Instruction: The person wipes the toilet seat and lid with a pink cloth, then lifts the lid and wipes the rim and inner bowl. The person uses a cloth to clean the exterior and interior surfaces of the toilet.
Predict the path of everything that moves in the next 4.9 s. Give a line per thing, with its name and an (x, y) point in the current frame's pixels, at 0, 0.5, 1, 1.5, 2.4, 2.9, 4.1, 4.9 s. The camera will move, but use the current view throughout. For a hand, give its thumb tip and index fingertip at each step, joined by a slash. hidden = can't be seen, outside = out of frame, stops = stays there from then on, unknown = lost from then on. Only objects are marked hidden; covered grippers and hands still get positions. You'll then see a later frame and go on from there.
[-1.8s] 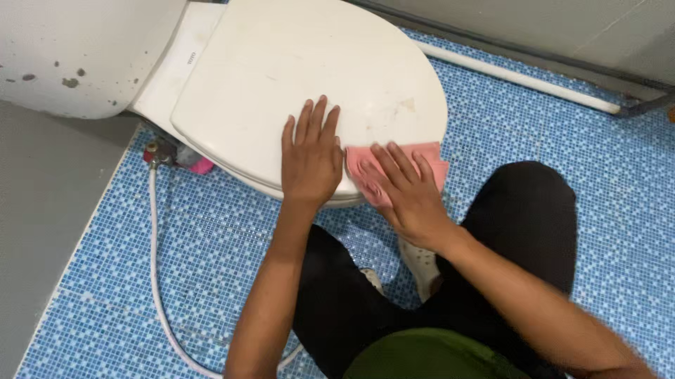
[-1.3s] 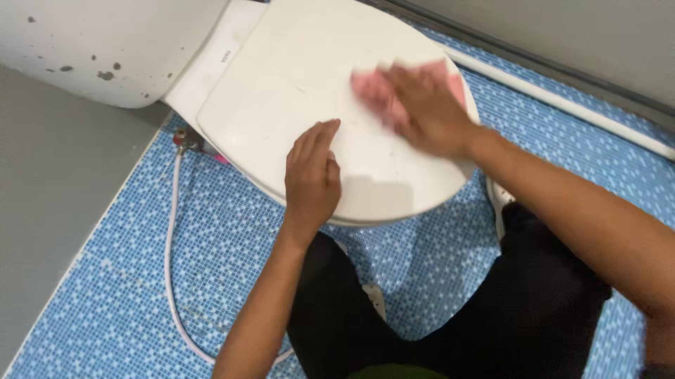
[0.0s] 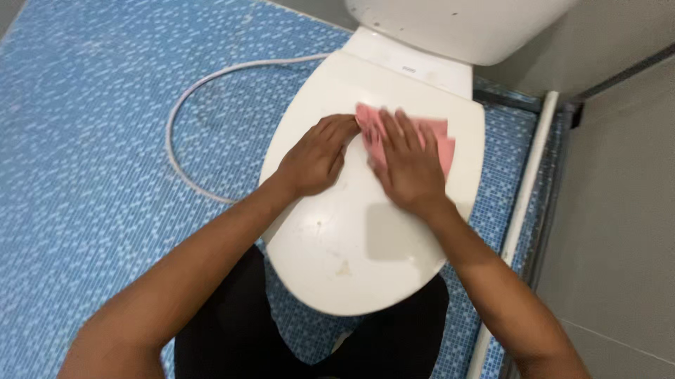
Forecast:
pink cloth: (405, 142) (419, 129) (395, 216) (381, 223) (384, 132) (391, 78) (393, 85) (413, 179)
left hand: (340, 151)/(359, 125) (342, 166)/(355, 141) (340, 176)/(355, 168) (335, 167)/(359, 143) (326, 109)/(338, 83) (369, 120)/(366, 85) (353, 138)/(358, 116) (355, 162)/(362, 138)
right hand: (372, 168)/(376, 129) (391, 146)/(396, 108) (368, 232)/(372, 193) (348, 241)/(354, 197) (351, 147)/(347, 105) (373, 119)/(352, 84) (373, 115)/(364, 79) (397, 212)/(376, 183)

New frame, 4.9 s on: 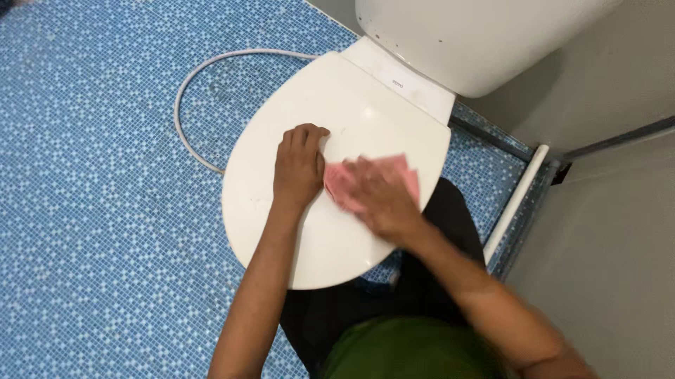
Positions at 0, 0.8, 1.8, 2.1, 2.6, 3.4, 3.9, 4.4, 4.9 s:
pink cloth: (371, 183) (396, 107) (411, 87) (403, 79) (401, 78) (368, 58) (408, 95) (415, 99) (391, 84)
left hand: (317, 153)/(326, 132) (347, 150)/(346, 125) (361, 76)/(357, 57) (356, 75)/(353, 56) (355, 76)/(354, 54) (357, 79)/(355, 55) (378, 111)/(365, 80) (388, 118)/(373, 89) (386, 118)/(376, 89)
right hand: (350, 211)/(335, 178) (381, 126)/(368, 93) (437, 112)/(425, 100) (422, 98)/(403, 70) (414, 99)/(398, 76) (390, 78)/(364, 60) (433, 117)/(408, 96) (436, 120)/(413, 101) (414, 100)/(388, 86)

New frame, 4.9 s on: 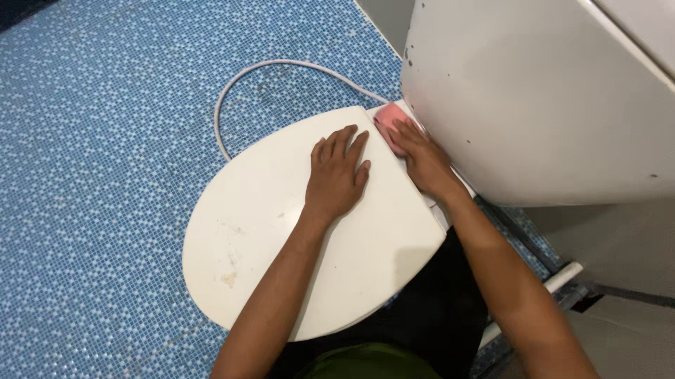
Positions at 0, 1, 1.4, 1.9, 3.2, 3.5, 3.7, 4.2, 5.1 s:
pink cloth: (393, 126) (452, 179) (434, 155) (392, 119) (437, 172) (416, 130) (463, 171) (473, 172) (502, 191)
left hand: (367, 164)/(364, 132) (384, 176)/(399, 149) (410, 185)/(418, 160) (371, 145)/(371, 118) (373, 144)/(376, 120) (400, 164)/(412, 143) (424, 176)/(436, 158) (437, 176)/(447, 159) (447, 173)/(447, 168)
right hand: (414, 149)/(390, 128) (468, 207)/(448, 181) (449, 182)/(431, 157) (411, 144)/(394, 120) (453, 198)/(432, 172) (434, 157)/(416, 135) (475, 202)/(461, 176) (477, 202)/(471, 178) (488, 212)/(506, 186)

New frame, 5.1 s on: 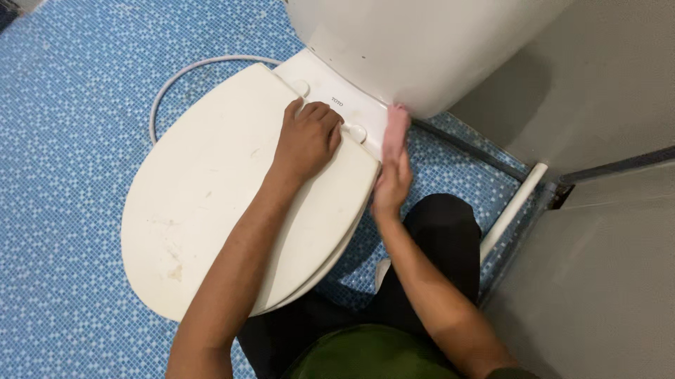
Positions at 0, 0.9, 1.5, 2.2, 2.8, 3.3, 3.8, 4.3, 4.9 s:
pink cloth: (395, 134) (319, 115) (307, 133) (213, 150) (198, 131) (175, 174) (150, 189) (172, 181) (181, 153)
left hand: (337, 129)/(337, 126) (275, 117)/(277, 101) (244, 140)/(249, 127) (113, 177)/(108, 153) (95, 168)/(100, 145) (85, 165)/(97, 154) (68, 178)/(72, 161) (117, 183)/(117, 160) (133, 181)/(129, 158)
right hand: (388, 156)/(400, 128) (338, 133)/(317, 115) (326, 158)/(318, 133) (218, 180)/(207, 139) (194, 147)/(181, 110) (181, 201)/(156, 167) (162, 219)/(137, 190) (173, 206)/(158, 181) (177, 171)/(159, 150)

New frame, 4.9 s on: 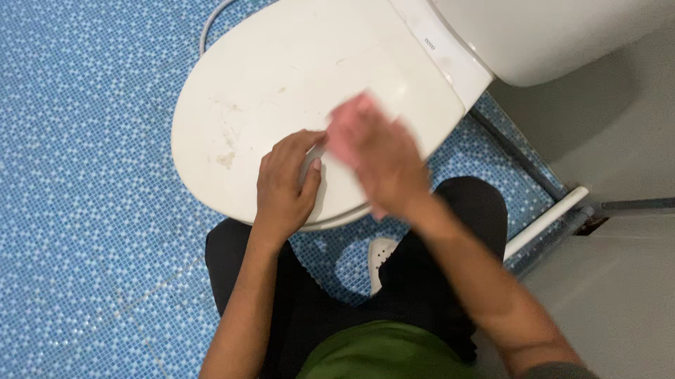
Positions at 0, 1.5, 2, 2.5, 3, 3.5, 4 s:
pink cloth: (361, 139) (226, 118) (214, 200) (172, 162) (178, 182) (254, 167) (311, 158)
left hand: (316, 161)/(322, 134) (149, 183)/(160, 169) (121, 191)/(135, 178) (105, 190)/(118, 175) (104, 192)/(114, 175) (157, 175)/(168, 162) (280, 139)/(287, 131)
right hand: (350, 157)/(337, 129) (222, 143)/(207, 101) (226, 238)/(189, 203) (174, 196)/(148, 159) (187, 222)/(157, 177) (255, 201)/(247, 171) (286, 178)/(295, 144)

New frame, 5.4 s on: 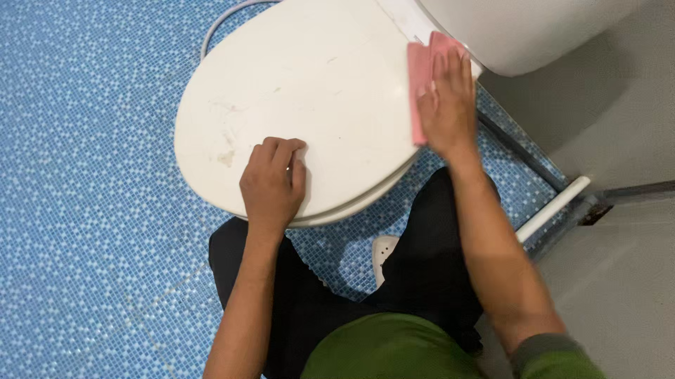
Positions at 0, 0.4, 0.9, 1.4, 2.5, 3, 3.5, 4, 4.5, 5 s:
pink cloth: (435, 82) (334, 159) (265, 196) (229, 123) (208, 171) (215, 176) (171, 114) (358, 92) (391, 99) (366, 106)
left hand: (296, 156)/(301, 145) (250, 167)/(257, 156) (187, 193)/(190, 172) (152, 178)/(157, 156) (120, 174)/(131, 155) (126, 173)/(138, 159) (112, 139)/(115, 121) (204, 179)/(215, 160) (283, 156)/(287, 125) (269, 162)/(279, 134)
right hand: (424, 91)/(438, 58) (327, 174)/(328, 143) (277, 229)/(260, 190) (230, 145)/(216, 101) (217, 204)/(194, 163) (230, 205)/(200, 172) (183, 146)/(157, 111) (338, 98)/(348, 66) (372, 119)/(391, 85) (356, 124)/(357, 84)

